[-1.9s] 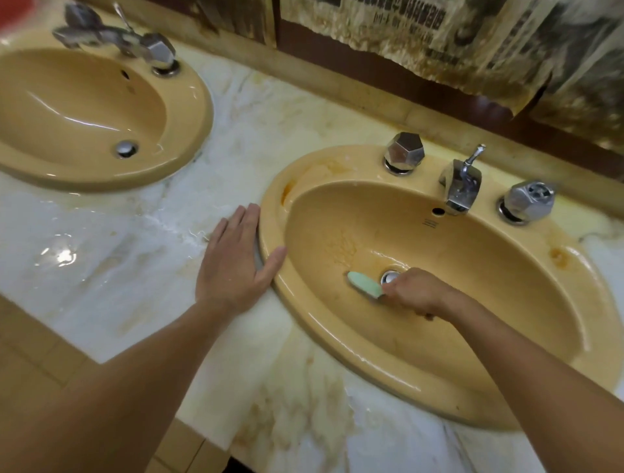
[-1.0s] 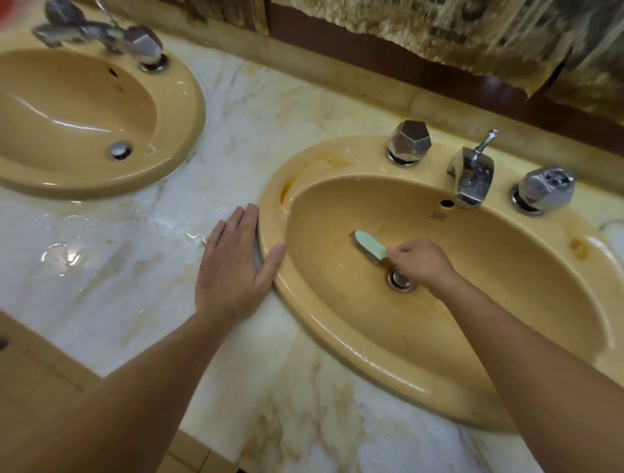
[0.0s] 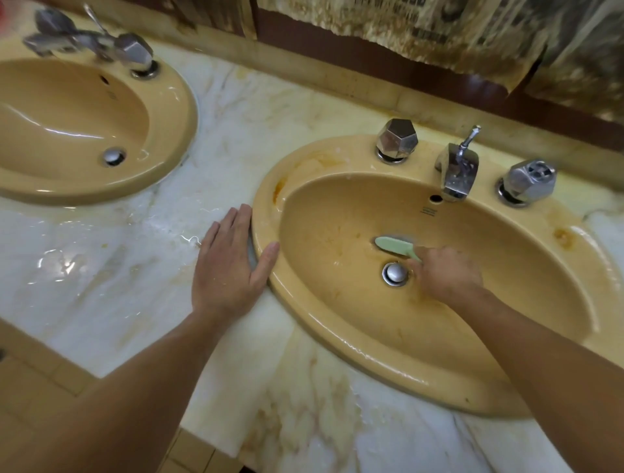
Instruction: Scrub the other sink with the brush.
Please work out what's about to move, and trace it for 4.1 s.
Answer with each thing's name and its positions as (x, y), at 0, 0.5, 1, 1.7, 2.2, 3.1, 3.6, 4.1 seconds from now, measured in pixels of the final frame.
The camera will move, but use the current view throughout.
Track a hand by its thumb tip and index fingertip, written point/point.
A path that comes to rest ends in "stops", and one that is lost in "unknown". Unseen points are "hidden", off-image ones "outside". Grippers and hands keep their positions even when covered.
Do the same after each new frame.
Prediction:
light green scrub brush: (397, 247) (420, 241) (442, 265) (437, 299) (458, 314) (447, 339) (441, 338) (430, 335)
right hand: (413, 251)/(418, 247) (434, 255)/(440, 251) (455, 272)/(462, 273) (477, 309)/(482, 320) (494, 307)/(503, 315) (479, 327)/(508, 337) (469, 322)/(492, 336) (461, 328)/(486, 343)

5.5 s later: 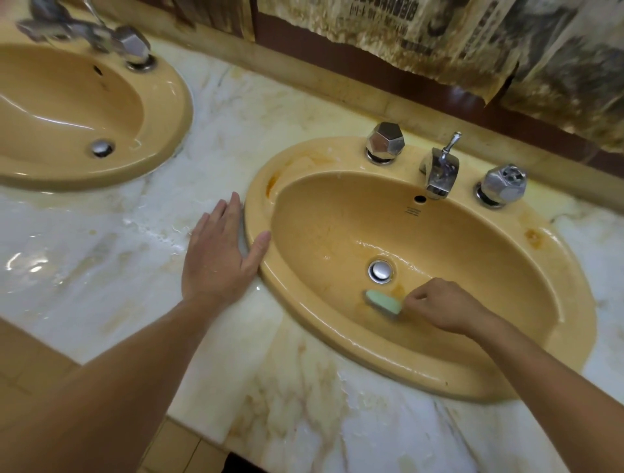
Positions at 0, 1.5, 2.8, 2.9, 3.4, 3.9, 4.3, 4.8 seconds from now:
light green scrub brush: (385, 302) (350, 250) (339, 235) (324, 256) (322, 240) (326, 226) (315, 228) (312, 224)
right hand: (408, 298)/(414, 315) (366, 263)/(369, 279) (352, 247)/(346, 254) (343, 260)/(338, 269) (338, 248)/(330, 251) (339, 240)/(332, 245) (329, 239)/(320, 242) (326, 236)/(316, 236)

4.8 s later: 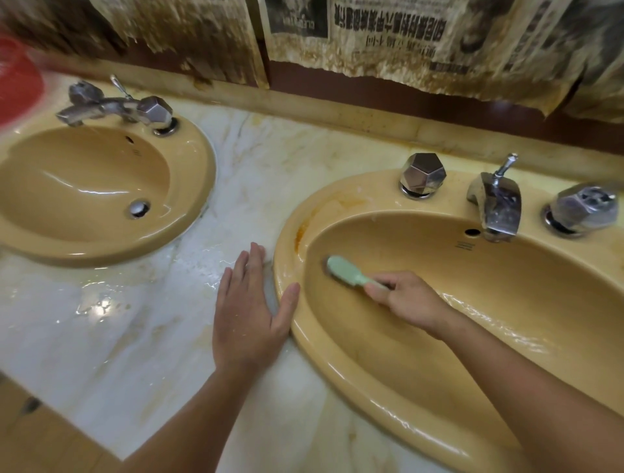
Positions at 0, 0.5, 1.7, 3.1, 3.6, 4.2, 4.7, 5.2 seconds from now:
light green scrub brush: (348, 272) (346, 249) (380, 263) (400, 238) (420, 251) (436, 249) (450, 274) (467, 259)
left hand: (292, 282)/(259, 245) (292, 281)/(259, 245) (291, 281)/(254, 244) (290, 282)/(253, 244) (290, 284)/(253, 245) (297, 289)/(256, 246) stops
right hand: (365, 285)/(354, 285) (359, 269)/(348, 262) (400, 267)/(403, 259) (424, 260)/(428, 264) (448, 271)/(444, 266) (464, 273)/(469, 271) (477, 284)/(484, 281) (495, 287)/(507, 293)

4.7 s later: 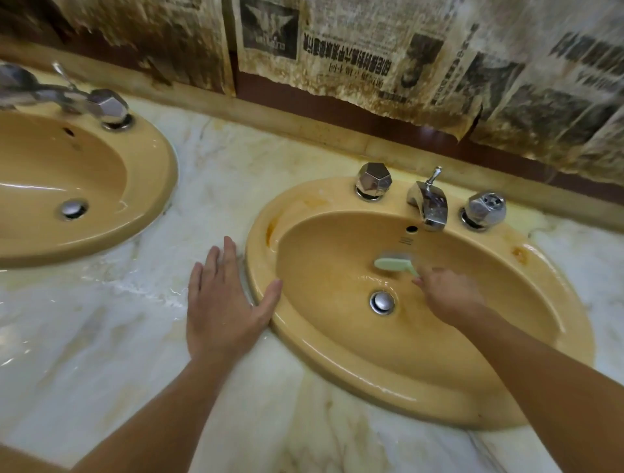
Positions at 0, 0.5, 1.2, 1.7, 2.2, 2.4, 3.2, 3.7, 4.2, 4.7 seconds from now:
light green scrub brush: (396, 264) (409, 251) (435, 269) (440, 300) (454, 299) (459, 286) (486, 310) (493, 299) (492, 275) (484, 274)
left hand: (275, 279)/(227, 240) (276, 279)/(226, 239) (284, 286)/(235, 248) (283, 285)/(234, 249) (285, 284)/(240, 244) stops
right hand: (417, 271)/(421, 269) (431, 271)/(439, 277) (452, 288)/(458, 284) (454, 307)/(460, 303) (469, 305)/(474, 298) (473, 300)/(478, 292) (506, 311)/(507, 303) (513, 304)/(516, 295) (514, 290)/(516, 279) (509, 286)/(510, 271)

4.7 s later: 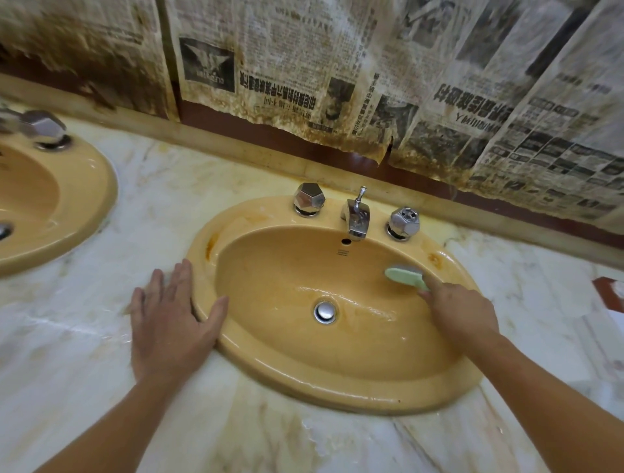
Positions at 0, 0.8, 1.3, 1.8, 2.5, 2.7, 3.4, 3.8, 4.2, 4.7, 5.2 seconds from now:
light green scrub brush: (406, 277) (394, 263) (382, 263) (366, 251) (339, 246) (333, 257) (290, 264) (294, 233) (299, 256) (251, 290) (245, 295)
left hand: (220, 295)/(182, 260) (221, 295)/(183, 264) (219, 292)/(180, 261) (217, 291)/(180, 262) (216, 290)/(179, 259) (217, 289)/(181, 258) (217, 288)/(182, 257) (215, 289)/(182, 257) (214, 288)/(181, 259) (213, 287)/(181, 258) (208, 284)/(180, 258)
right hand: (424, 285)/(426, 273) (412, 274)/(412, 258) (400, 274)/(402, 269) (384, 269)/(389, 270) (359, 258)/(364, 264) (352, 264)/(356, 266) (304, 277)/(306, 287) (315, 252)/(312, 258) (322, 264)/(323, 265) (273, 297)/(275, 311) (271, 301)/(264, 316)

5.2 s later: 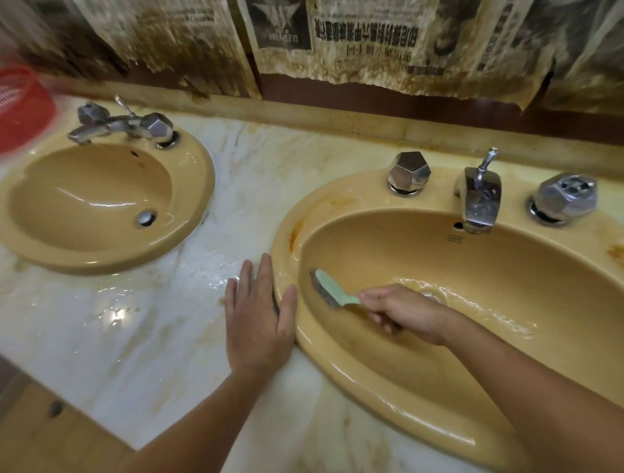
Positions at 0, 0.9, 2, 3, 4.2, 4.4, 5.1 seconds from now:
light green scrub brush: (332, 290) (362, 328) (410, 341) (476, 374) (602, 406) (554, 426) (530, 416)
left hand: (288, 285)/(264, 253) (286, 286)/(262, 258) (287, 286)/(262, 256) (303, 314)/(263, 277) stops
right hand: (360, 299)/(353, 313) (393, 322)/(396, 340) (430, 338)/(447, 357) (498, 365)/(531, 380) outside (590, 409)/outside (559, 404)/(598, 420)

